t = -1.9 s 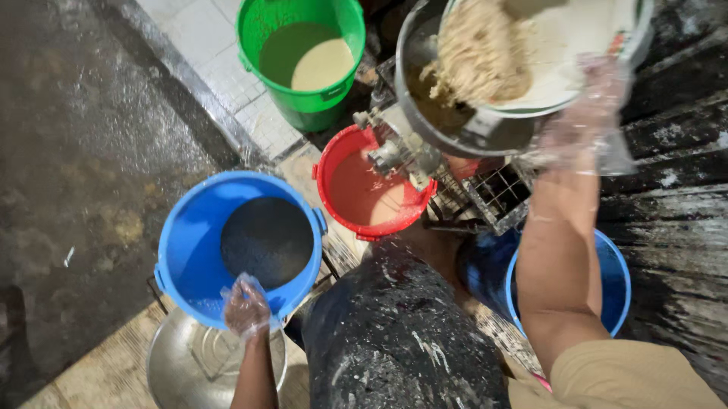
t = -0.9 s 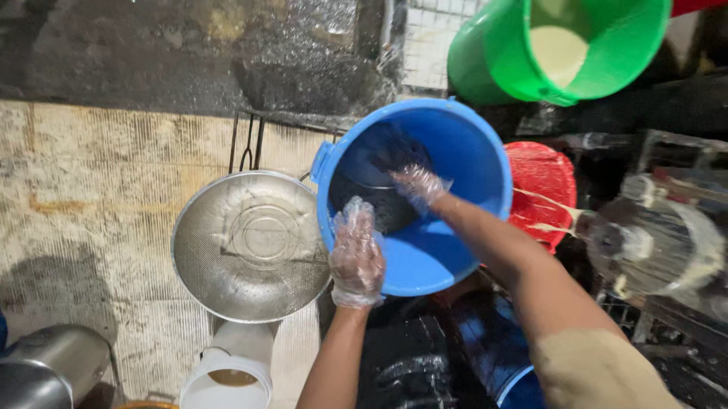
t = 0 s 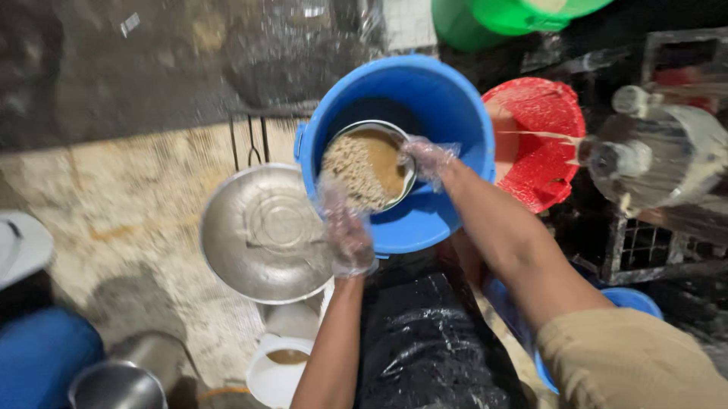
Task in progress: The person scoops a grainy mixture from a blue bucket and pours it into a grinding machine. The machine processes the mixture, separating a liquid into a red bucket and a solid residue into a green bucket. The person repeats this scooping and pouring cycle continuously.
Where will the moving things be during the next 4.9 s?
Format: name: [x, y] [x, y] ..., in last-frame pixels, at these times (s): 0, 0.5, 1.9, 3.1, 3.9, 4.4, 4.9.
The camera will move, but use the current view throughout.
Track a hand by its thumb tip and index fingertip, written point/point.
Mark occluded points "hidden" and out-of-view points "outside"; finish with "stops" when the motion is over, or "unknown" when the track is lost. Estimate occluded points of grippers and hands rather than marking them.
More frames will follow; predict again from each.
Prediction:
white enamel bowl with green rim: [369, 167] [486, 162] outside outside outside outside outside
blue plastic bucket with side handles: [397, 155] [414, 176] [358, 141] stops
left hand: [353, 212]/[341, 196] [384, 172]/[425, 131] [356, 180]/[350, 180] [354, 182]/[345, 187] stops
right hand: [396, 150]/[395, 147] [558, 175]/[554, 179] outside outside outside outside outside

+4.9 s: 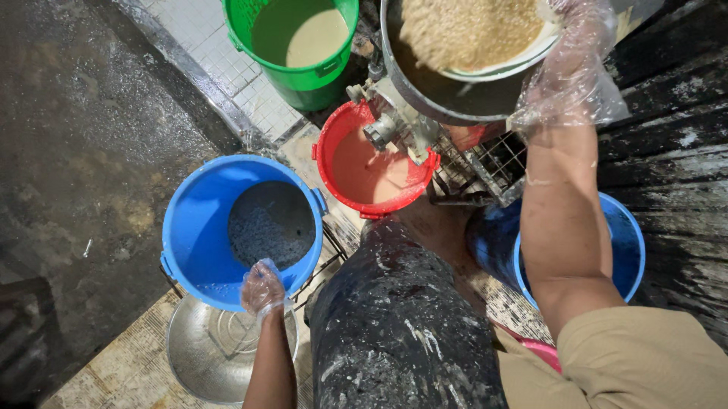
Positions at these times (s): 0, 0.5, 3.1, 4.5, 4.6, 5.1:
white enamel bowl with green rim: [483, 20] [478, 23] [496, 40] outside outside outside
left hand: [261, 263]/[261, 266] [262, 263]/[264, 269] [252, 315]/[243, 301] outside/[416, 408] outside/[415, 400] outside
right hand: outside outside [524, 39]/outside outside outside outside

